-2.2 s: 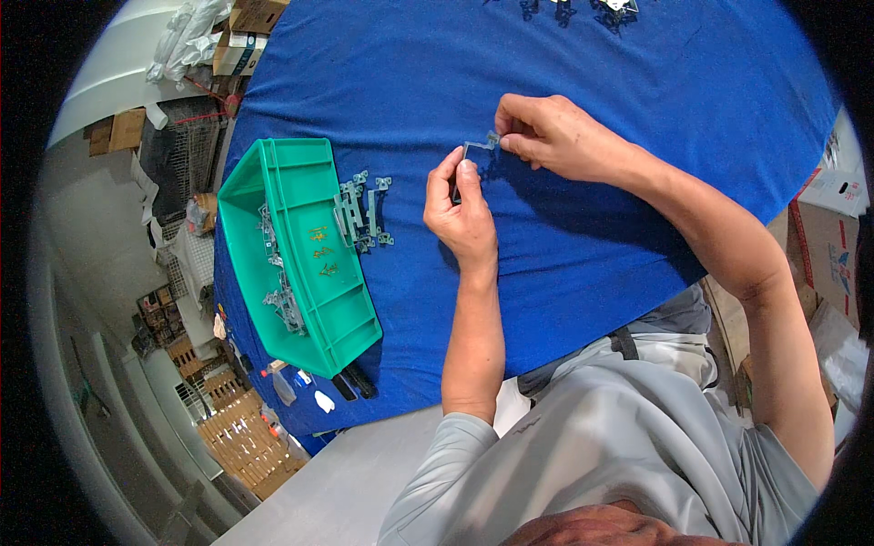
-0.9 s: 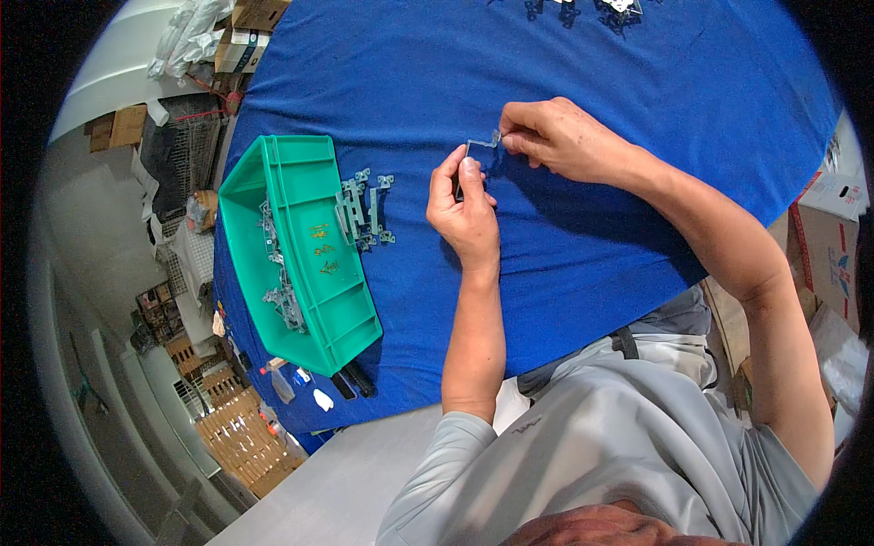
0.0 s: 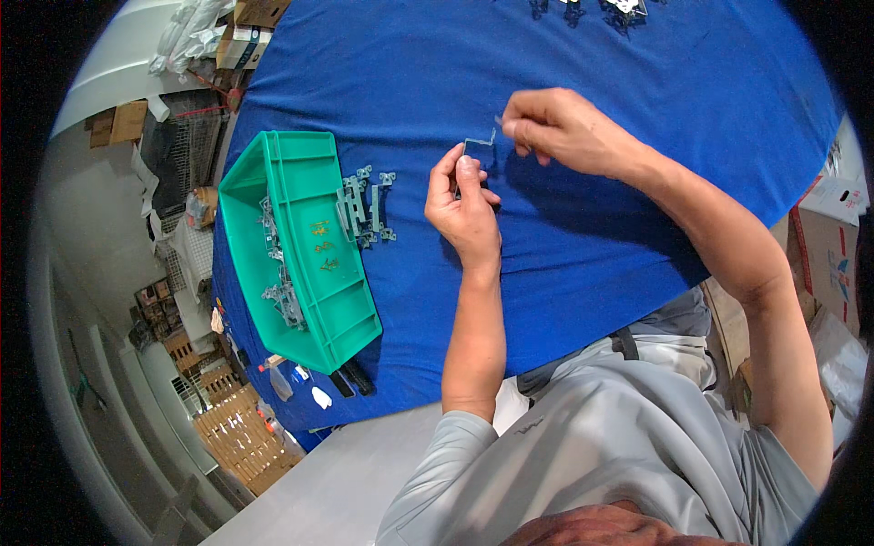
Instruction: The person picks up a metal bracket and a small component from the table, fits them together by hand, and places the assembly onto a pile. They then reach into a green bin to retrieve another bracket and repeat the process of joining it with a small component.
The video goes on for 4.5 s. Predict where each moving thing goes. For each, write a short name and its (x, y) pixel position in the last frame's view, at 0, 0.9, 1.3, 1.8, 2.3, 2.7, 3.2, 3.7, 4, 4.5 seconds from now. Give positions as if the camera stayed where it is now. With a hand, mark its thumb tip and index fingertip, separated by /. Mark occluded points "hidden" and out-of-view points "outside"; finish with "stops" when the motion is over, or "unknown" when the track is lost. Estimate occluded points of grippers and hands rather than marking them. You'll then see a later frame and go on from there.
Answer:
bent metal bracket: (477, 142) (480, 142) (490, 141) (470, 143) (479, 142) (494, 141) (477, 143) (476, 143) (479, 141) (499, 137)
left hand: (466, 157)/(462, 144) (471, 157)/(468, 145) (481, 157)/(475, 144) (460, 159)/(458, 145) (474, 157)/(469, 144) (484, 157)/(481, 143) (468, 158)/(465, 144) (466, 158)/(463, 145) (473, 157)/(467, 145) (489, 153)/(486, 141)
right hand: (507, 120)/(512, 124) (506, 136)/(516, 132) (508, 141)/(509, 127) (504, 135)/(510, 142) (508, 140)/(514, 136) (504, 127)/(507, 115) (505, 136)/(509, 143) (508, 148)/(512, 146) (508, 141)/(518, 132) (511, 129)/(512, 118)

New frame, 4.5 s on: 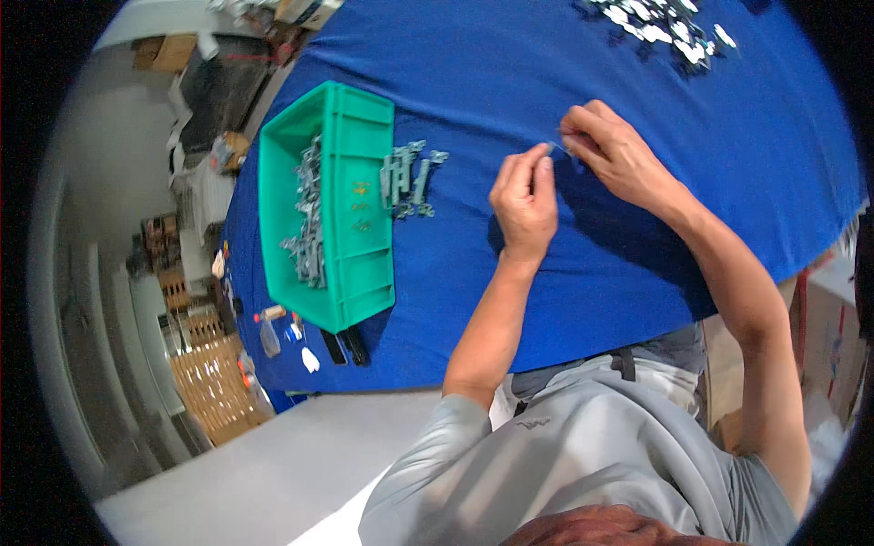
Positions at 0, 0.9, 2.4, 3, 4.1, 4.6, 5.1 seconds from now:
bent metal bracket: (553, 145) (462, 172) (459, 151) hidden hidden hidden hidden
bunch of metal brackets: (410, 180) (406, 171) (435, 160) (297, 202) hidden hidden hidden
left hand: (544, 157)/(542, 146) (437, 176)/(430, 166) (423, 167)/(415, 147) (309, 211)/(288, 199) (523, 121)/(490, 92) (530, 120)/(496, 91) (534, 119)/(499, 89)
right hand: (569, 140)/(571, 131) (578, 107)/(581, 104) (580, 110)/(585, 109) (579, 110)/(583, 108) (552, 115)/(555, 111) (558, 114)/(561, 111) (563, 117)/(568, 111)

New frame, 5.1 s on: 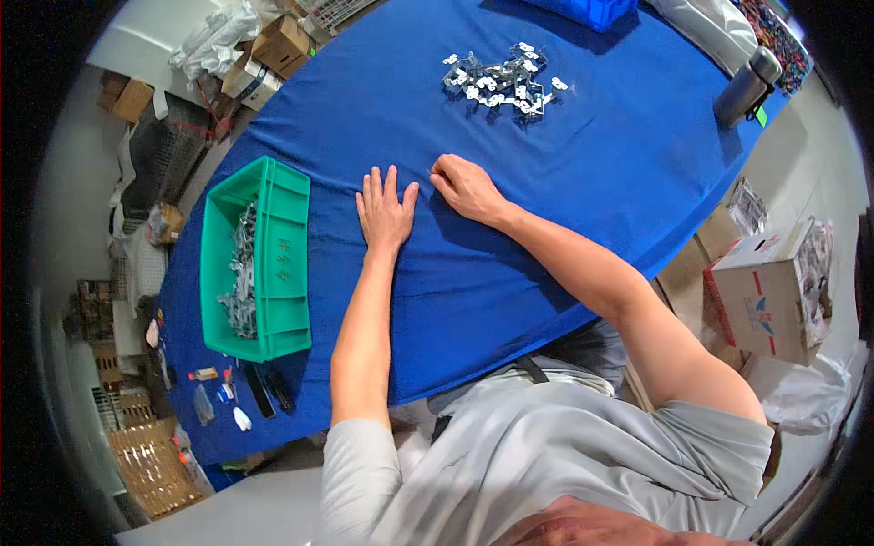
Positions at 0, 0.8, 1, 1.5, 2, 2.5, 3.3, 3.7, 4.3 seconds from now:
left hand: (415, 186)/(389, 166) (421, 178)/(394, 161) (425, 177)/(398, 159) (420, 185)/(394, 166) (404, 183)/(384, 172) (522, 75)/(520, 59) (463, 94)/(447, 81) (470, 94)/(454, 82) (475, 89)/(458, 78)
right hand: (432, 178)/(437, 174) (445, 169)/(449, 166) (452, 165)/(456, 166) (468, 163)/(471, 164) (607, 80)/(594, 86) (606, 79)/(597, 84) (593, 82)/(585, 89) stops

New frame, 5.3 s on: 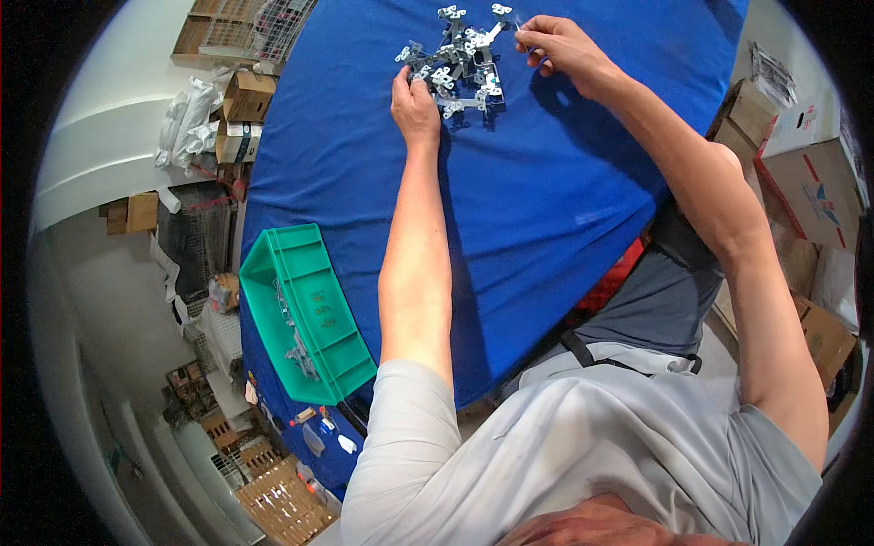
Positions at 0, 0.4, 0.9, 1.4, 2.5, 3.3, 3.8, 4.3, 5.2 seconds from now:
small metal pin tool: (518, 25) (513, 17) hidden hidden hidden (481, 160) (484, 159) (482, 166) hidden
bent metal bracket with green screw: hidden hidden (410, 96) (417, 90) (449, 204) (463, 169) (458, 174) (461, 178) (487, 181)
left hand: (414, 79)/(406, 68) (410, 113)/(390, 106) (396, 94)/(389, 86) (387, 94)/(397, 100) (412, 169)/(431, 168) (461, 172)/(459, 156) (453, 181)/(450, 163) (457, 184)/(454, 171) (490, 192)/(477, 172)
right hand: (514, 33)/(518, 43) (513, 21)/(513, 33) (497, 43)/(501, 56) (498, 42)/(502, 55) (476, 138)/(483, 142) (487, 161)/(494, 163) (488, 161)/(496, 161) (487, 170)/(494, 170) (489, 159)/(494, 163)

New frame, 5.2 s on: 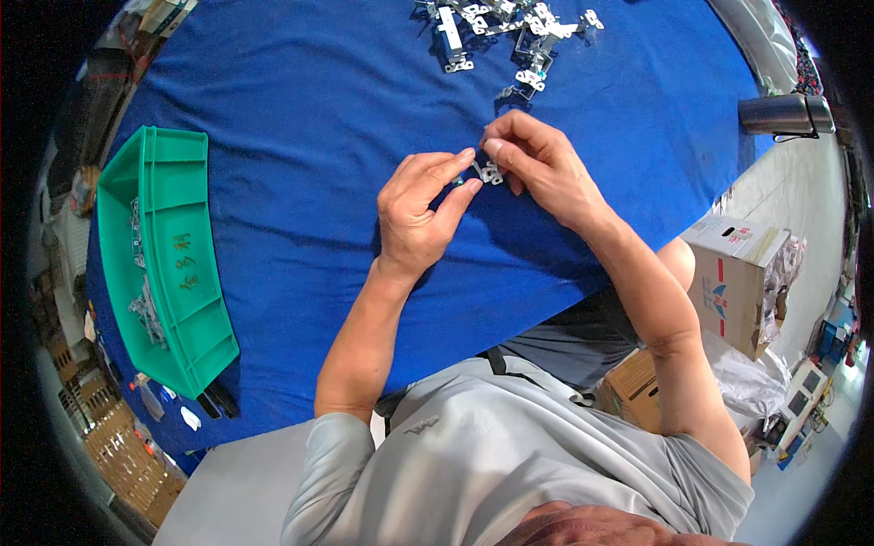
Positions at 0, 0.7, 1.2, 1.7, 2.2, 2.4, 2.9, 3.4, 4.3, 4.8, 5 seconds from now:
bent metal bracket with green screw: (475, 168) (457, 156) (475, 164) (445, 148) (465, 157) (473, 163) (446, 147) (453, 151) (440, 141) (450, 145) (454, 148)
left hand: (470, 181)/(472, 154) (455, 165)/(450, 141) (470, 183)/(470, 151) (436, 153)/(434, 137) (461, 174)/(455, 144) (466, 179)/(465, 150) (438, 156)/(437, 138) (449, 162)/(444, 139) (434, 150)/(435, 138) (442, 157)/(440, 143) (449, 163)/(442, 141)

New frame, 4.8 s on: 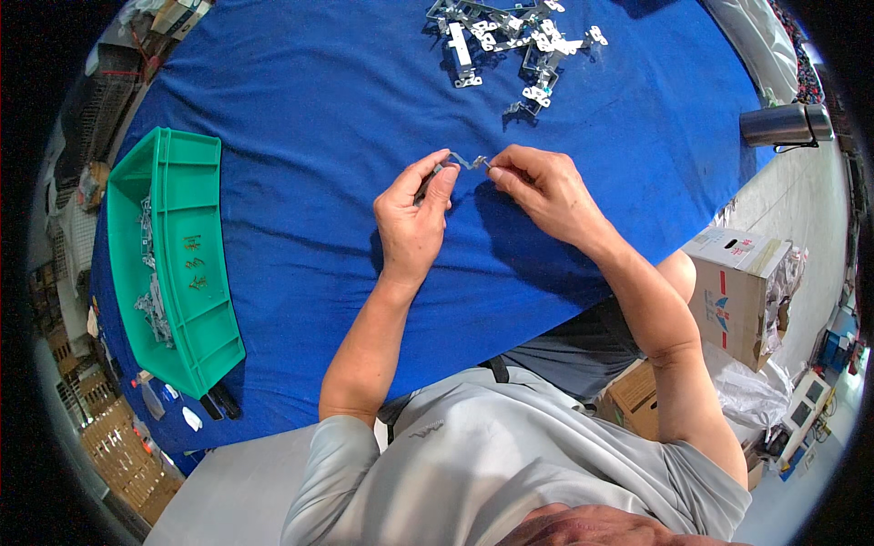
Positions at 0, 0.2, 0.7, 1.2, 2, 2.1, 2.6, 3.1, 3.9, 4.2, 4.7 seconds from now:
small metal pin tool: (488, 164) (489, 164) (494, 149) (484, 164) (502, 142) (503, 142) (486, 166) (489, 164) (511, 131) (485, 163) (487, 164)
bent metal bracket with green screw: (457, 158) (461, 161) (489, 178) (453, 157) (486, 176) (463, 161) (457, 157) (458, 157) (485, 177) (451, 155) (462, 161)
left hand: (450, 170)/(447, 156) (456, 175)/(450, 154) (482, 199)/(483, 171) (443, 165)/(444, 152) (484, 196)/(481, 170) (458, 174)/(455, 159) (448, 168)/(448, 155) (451, 170)/(448, 156) (481, 195)/(479, 168) (445, 166)/(443, 152) (457, 175)/(449, 156)
right hand: (494, 172)/(498, 173) (496, 173)/(499, 172) (498, 160)/(490, 162) (491, 172)/(489, 177) (508, 145)/(499, 151) (510, 150)/(501, 155) (495, 172)/(495, 176) (497, 171)/(497, 173) (510, 144)/(502, 153) (493, 172)/(489, 180) (494, 173)/(493, 176)

